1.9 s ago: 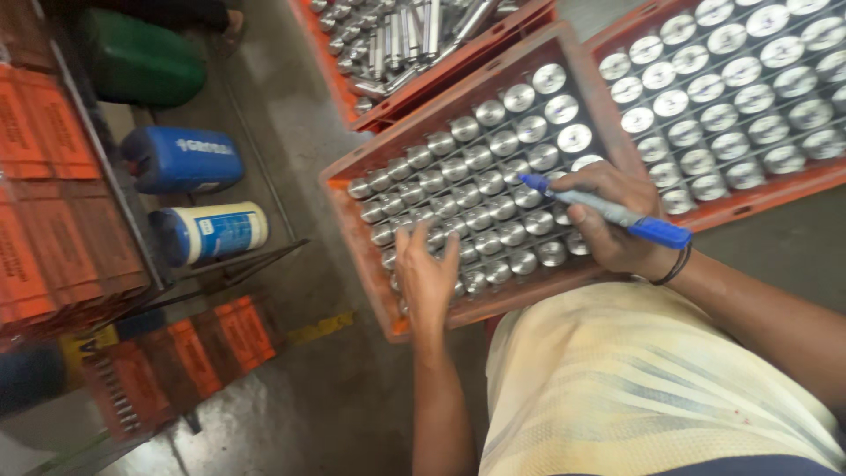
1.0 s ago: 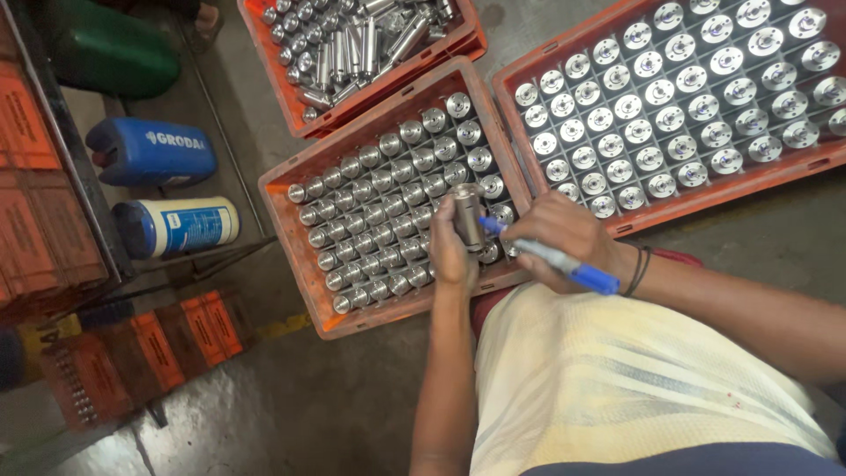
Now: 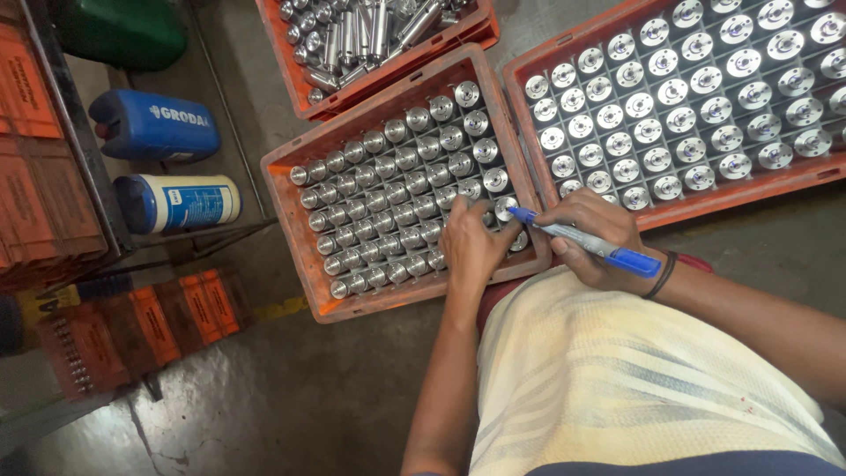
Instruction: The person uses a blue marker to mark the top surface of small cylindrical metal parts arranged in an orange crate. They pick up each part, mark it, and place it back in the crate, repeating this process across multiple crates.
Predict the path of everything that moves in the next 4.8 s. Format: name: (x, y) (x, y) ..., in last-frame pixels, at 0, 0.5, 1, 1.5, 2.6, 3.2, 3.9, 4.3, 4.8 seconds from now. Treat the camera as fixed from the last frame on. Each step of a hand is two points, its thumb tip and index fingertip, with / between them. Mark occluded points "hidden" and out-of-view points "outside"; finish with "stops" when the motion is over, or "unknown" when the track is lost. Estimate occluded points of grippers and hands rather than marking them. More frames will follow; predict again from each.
blue marker: (584, 241) (564, 257) (565, 261) (590, 240) (554, 262) (587, 231) (555, 265) (574, 241) (571, 235)
silver metal cylinder: (505, 208) (484, 210) (483, 217) (504, 206) (504, 206) (504, 206) (504, 206) hidden hidden
silver metal cylinder: hidden hidden hidden hidden (471, 215) (475, 179) hidden hidden hidden
silver metal cylinder: (496, 178) (496, 178) (496, 178) (496, 178) (496, 178) (490, 192) (484, 205) (482, 189) (496, 178)
left hand: (518, 223)/(491, 204) (461, 185)/(489, 178) (472, 197)/(487, 183) (484, 202)/(451, 183) (460, 187)/(480, 184) (489, 181)/(468, 161) (481, 179)/(479, 174) (497, 198)/(479, 172) (430, 158)/(414, 140)
right hand: (554, 237)/(546, 218) (536, 257)/(526, 243) (537, 258)/(530, 244) (562, 234)/(553, 218) (526, 261)/(519, 249) (558, 227)/(551, 208) (529, 264)/(519, 250) (545, 235)/(538, 220) (542, 230)/(534, 212)

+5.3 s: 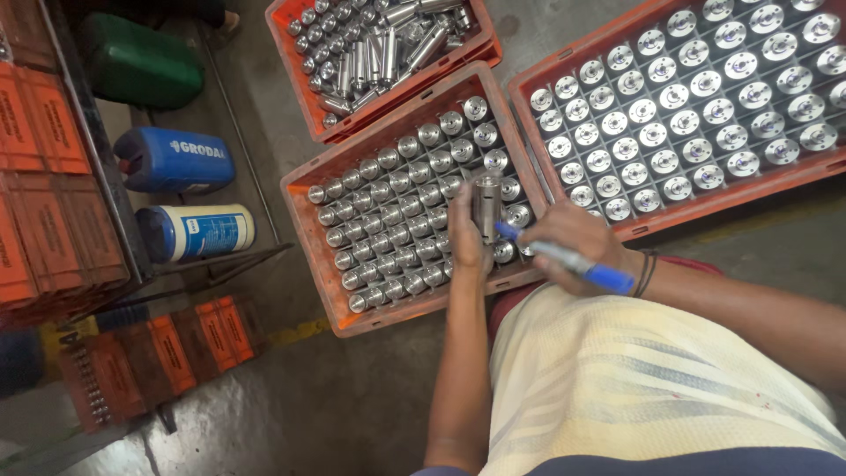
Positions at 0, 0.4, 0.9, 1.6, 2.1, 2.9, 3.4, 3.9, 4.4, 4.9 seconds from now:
blue marker: (564, 257) (559, 258) (570, 240) (575, 239) (594, 238) (555, 236) (549, 266) (580, 237) (550, 253) (565, 242)
silver metal cylinder: (486, 208) (479, 208) (474, 171) hidden hidden hidden hidden hidden hidden hidden
silver metal cylinder: (496, 161) (496, 161) (496, 161) (495, 202) (481, 176) (503, 163) (503, 163) hidden hidden hidden
silver metal cylinder: hidden hidden hidden hidden hidden (485, 195) (488, 203) (471, 150) hidden hidden
silver metal cylinder: (485, 135) (485, 135) (485, 135) (485, 135) (485, 135) (485, 135) (485, 135) (485, 135) (468, 171) (492, 192)
left hand: (464, 183)/(490, 170) (469, 184)/(480, 166) (506, 169)/(481, 148) (475, 176)/(491, 169) (495, 186)/(475, 157) (464, 164)/(495, 155) (485, 178)/(495, 171) (504, 156)/(476, 132) (442, 143)/(475, 140) (497, 161)/(495, 151)
right hand: (535, 256)/(524, 242) (535, 257)/(527, 245) (543, 240)/(533, 224) (550, 240)/(539, 224) (567, 238)/(558, 219) (531, 235)/(523, 216) (528, 260)/(520, 241) (557, 233)/(548, 215) (530, 248)/(520, 232) (540, 239)/(530, 228)

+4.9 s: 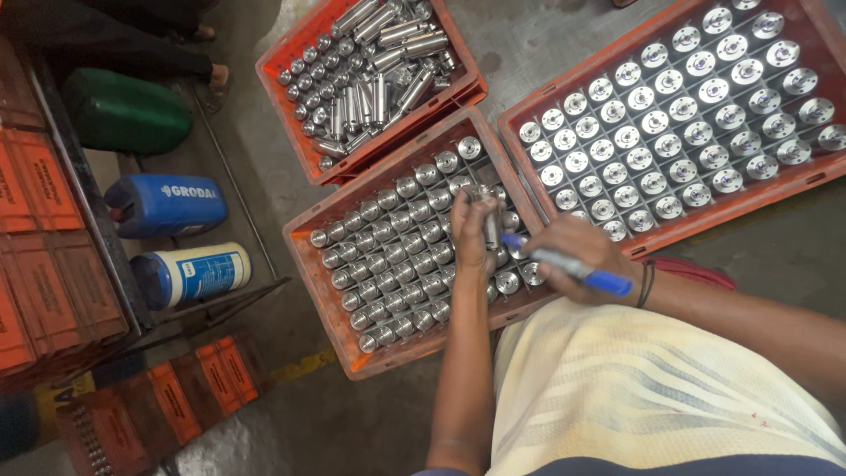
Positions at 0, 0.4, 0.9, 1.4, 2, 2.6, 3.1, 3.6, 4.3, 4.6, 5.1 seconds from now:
blue marker: (566, 263) (571, 253) (578, 245) (560, 262) (564, 250) (569, 240) (574, 240) (559, 251) (568, 243) (582, 243) (582, 258)
silver metal cylinder: (490, 221) (471, 185) (481, 172) stops
silver metal cylinder: (447, 161) (447, 161) (430, 172) (480, 218) (441, 174) (448, 161) stops
silver metal cylinder: (469, 147) (469, 147) (469, 147) (469, 147) (469, 147) (469, 147) (445, 159) (484, 210) (469, 145) stops
silver metal cylinder: hidden hidden hidden hidden hidden hidden hidden hidden (505, 284) (505, 284) (471, 272)
left hand: (491, 189)/(488, 178) (487, 190)/(456, 162) (434, 162)/(412, 151) (456, 191)/(488, 184) (450, 177)/(432, 159) (406, 125)/(405, 126) (446, 151)/(436, 135) (459, 179)/(487, 177) (449, 182)/(428, 146) (475, 249)/(468, 240) (469, 268)/(468, 247)
right hand: (541, 262)/(530, 252) (547, 253)/(536, 237) (551, 243)/(542, 225) (532, 263)/(523, 250) (537, 251)/(526, 234) (543, 239)/(534, 223) (546, 238)/(536, 221) (532, 253)/(523, 238) (542, 243)/(533, 227) (557, 239)/(548, 221) (551, 254)/(543, 241)

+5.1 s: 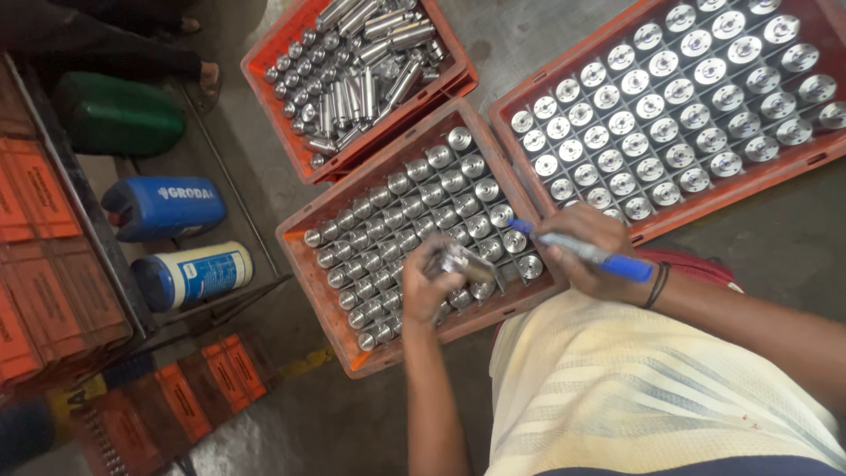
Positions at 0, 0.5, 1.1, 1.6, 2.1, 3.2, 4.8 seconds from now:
blue marker: (579, 249) (558, 273) (588, 257) (599, 247) (568, 263) (610, 239) hidden
faded orange crate of metal parts: (418, 239) (418, 239) (418, 239) (418, 239) (418, 239) (418, 239) (438, 262)
silver metal cylinder: (468, 266) (479, 239) (500, 280) (502, 278) (505, 274) (505, 274) hidden
silver metal cylinder: (529, 267) (529, 267) (529, 267) (492, 263) (481, 235) (543, 254) hidden
left hand: (466, 262)/(465, 241) (458, 214)/(467, 204) (507, 291)/(497, 268) (483, 250)/(480, 241) (462, 211)/(468, 197) (489, 293)/(479, 280) (396, 264)/(391, 247)
right hand: (547, 245)/(540, 232) (530, 273)/(521, 260) (559, 254)/(547, 239) (563, 242)/(553, 229) (539, 262)/(528, 247) (585, 237)/(580, 216) (407, 132)/(432, 96)

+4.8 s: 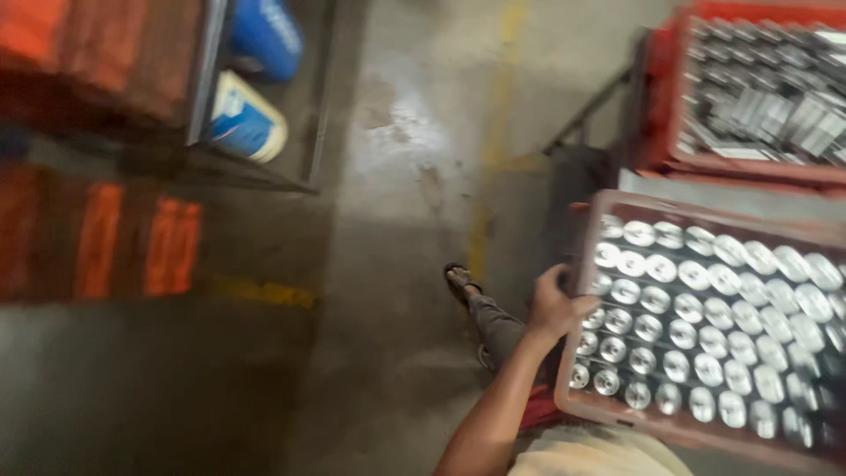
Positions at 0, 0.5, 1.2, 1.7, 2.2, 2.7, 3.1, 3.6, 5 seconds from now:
blue marker: hidden hidden hidden outside outside (188, 252) (395, 338) outside outside
faded orange crate of metal parts: (720, 331) (577, 252) (274, 262) outside outside outside outside hidden hidden
orange crate of marked metal parts: (805, 298) (805, 298) (805, 298) (805, 298) (805, 298) (805, 298) (805, 298) (805, 298) (629, 301)
left hand: (609, 291)/(593, 268) (578, 228)/(559, 204) (236, 271)/(238, 284) outside outside outside (247, 252)/(253, 252) (396, 319)/(386, 317) (577, 255)/(557, 223)

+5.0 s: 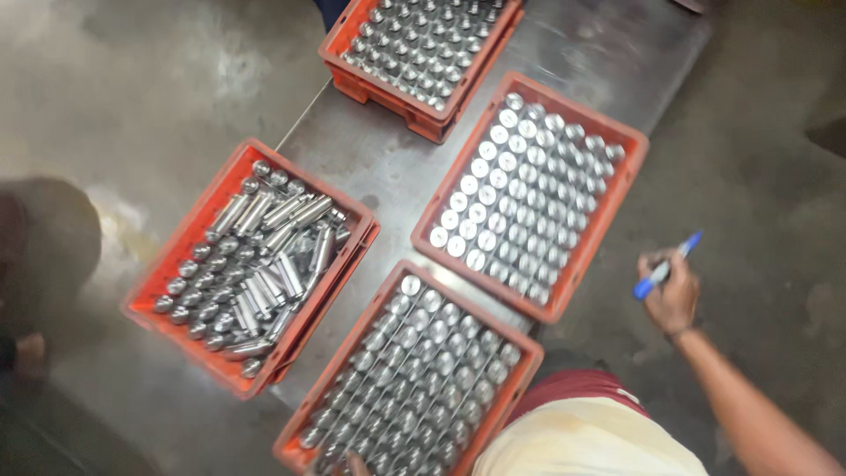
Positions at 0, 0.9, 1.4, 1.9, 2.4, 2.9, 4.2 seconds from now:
blue marker: (668, 266) (685, 169) (657, 147) (532, 220) (520, 277) (510, 250) (481, 265)
bright orange crate of metal parts: (529, 196) (578, 221) (548, 232) (445, 332) (433, 396) (439, 358) (401, 346)
left hand: (353, 404)/(318, 406) (504, 268)/(484, 266) (472, 299)/(462, 298) (358, 412)/(364, 422) (354, 467)/(337, 443) (355, 439)/(325, 415) (308, 453)/(297, 419)
right hand: (627, 235)/(646, 235) (618, 170)/(614, 155) (597, 164)/(594, 152) (483, 243)/(487, 231) (476, 298)/(472, 275) (464, 276)/(458, 254) (435, 293)/(440, 263)

